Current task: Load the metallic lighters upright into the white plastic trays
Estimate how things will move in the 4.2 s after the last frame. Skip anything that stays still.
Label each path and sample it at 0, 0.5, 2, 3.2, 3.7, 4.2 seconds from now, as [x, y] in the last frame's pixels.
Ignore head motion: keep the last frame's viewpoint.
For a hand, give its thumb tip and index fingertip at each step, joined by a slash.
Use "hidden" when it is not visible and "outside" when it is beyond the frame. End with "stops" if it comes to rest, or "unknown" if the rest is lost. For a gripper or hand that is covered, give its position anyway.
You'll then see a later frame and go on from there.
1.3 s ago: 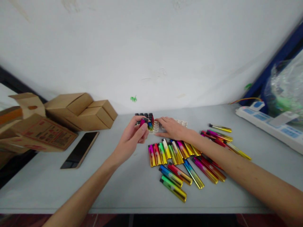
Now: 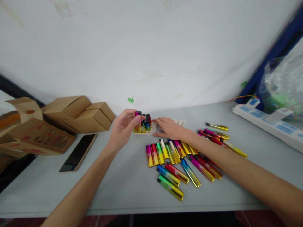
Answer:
magenta and gold metallic lighter: [138, 121] [144, 127] [146, 129] stops
magenta and gold metallic lighter: [150, 156] [150, 156] [143, 151] [143, 137] [141, 123] [147, 133]
left hand: [141, 118]/[139, 114] [148, 126]/[147, 123] [147, 148]/[141, 154] [145, 131]/[145, 142] [142, 119]/[148, 119] [148, 118]/[150, 121]

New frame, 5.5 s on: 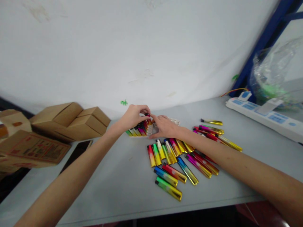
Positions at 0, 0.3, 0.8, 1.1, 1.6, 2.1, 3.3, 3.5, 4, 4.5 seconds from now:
red and gold metallic lighter: [151, 156] [151, 156] [151, 156] [151, 156] [151, 156] [151, 156] [151, 156] [151, 155] [136, 141] [142, 135]
left hand: [151, 118]/[149, 116] [150, 121]/[149, 118] [151, 122]/[150, 119] [150, 117]/[151, 112] [153, 115]/[145, 116] [155, 114]/[147, 117] [146, 126]/[140, 134] [151, 149]/[146, 153] [141, 140]/[142, 141] [150, 133]/[147, 134]
right hand: [149, 138]/[148, 116] [149, 138]/[147, 115] [149, 139]/[148, 116] [150, 138]/[148, 117] [149, 138]/[148, 119] [149, 138]/[148, 121] [149, 138]/[149, 122] stops

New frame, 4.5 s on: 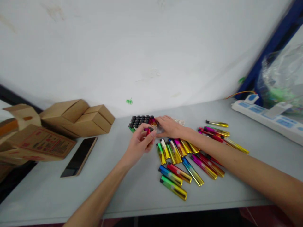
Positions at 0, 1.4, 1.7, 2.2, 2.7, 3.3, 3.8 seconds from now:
red and gold metallic lighter: [148, 134] [142, 130] [146, 117] [151, 121] [151, 123] [151, 122] hidden
left hand: [156, 132]/[153, 132] [148, 127]/[147, 128] [150, 115]/[147, 113] [155, 120]/[153, 117] [156, 124]/[155, 120] [154, 121]/[156, 117] [162, 148]/[153, 154]

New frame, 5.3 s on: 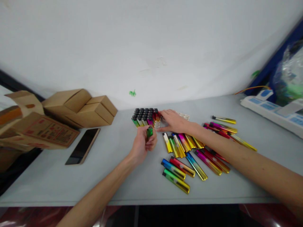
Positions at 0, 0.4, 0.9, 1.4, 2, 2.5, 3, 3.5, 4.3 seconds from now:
green and gold metallic lighter: [150, 133] [150, 133] [147, 115] [153, 117] [154, 118] [156, 119] stops
silver and gold metallic lighter: [168, 143] [168, 143] [168, 143] [168, 143] [168, 143] [168, 143] [163, 141] [157, 130] [151, 135]
left hand: [151, 125]/[149, 139] [152, 125]/[151, 140] [152, 111]/[154, 107] [157, 116]/[154, 113] [159, 118]/[156, 115] [158, 114]/[156, 110] [165, 137]/[159, 140] [161, 129]/[158, 128] [152, 128]/[150, 141]

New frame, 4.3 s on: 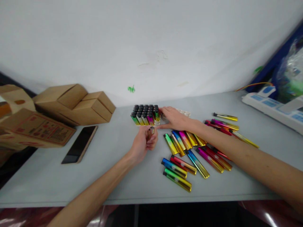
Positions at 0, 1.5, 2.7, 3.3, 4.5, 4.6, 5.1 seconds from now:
silver and gold metallic lighter: [151, 132] [154, 115] [157, 117] hidden hidden hidden hidden
green and gold metallic lighter: [170, 144] [170, 144] [170, 144] [166, 141] [151, 129] [151, 129] [152, 124]
left hand: [153, 126]/[150, 139] [159, 116]/[155, 113] [160, 124]/[155, 127] [164, 134]/[157, 142] [153, 121]/[151, 136] [152, 122]/[151, 135] [151, 114]/[160, 123]

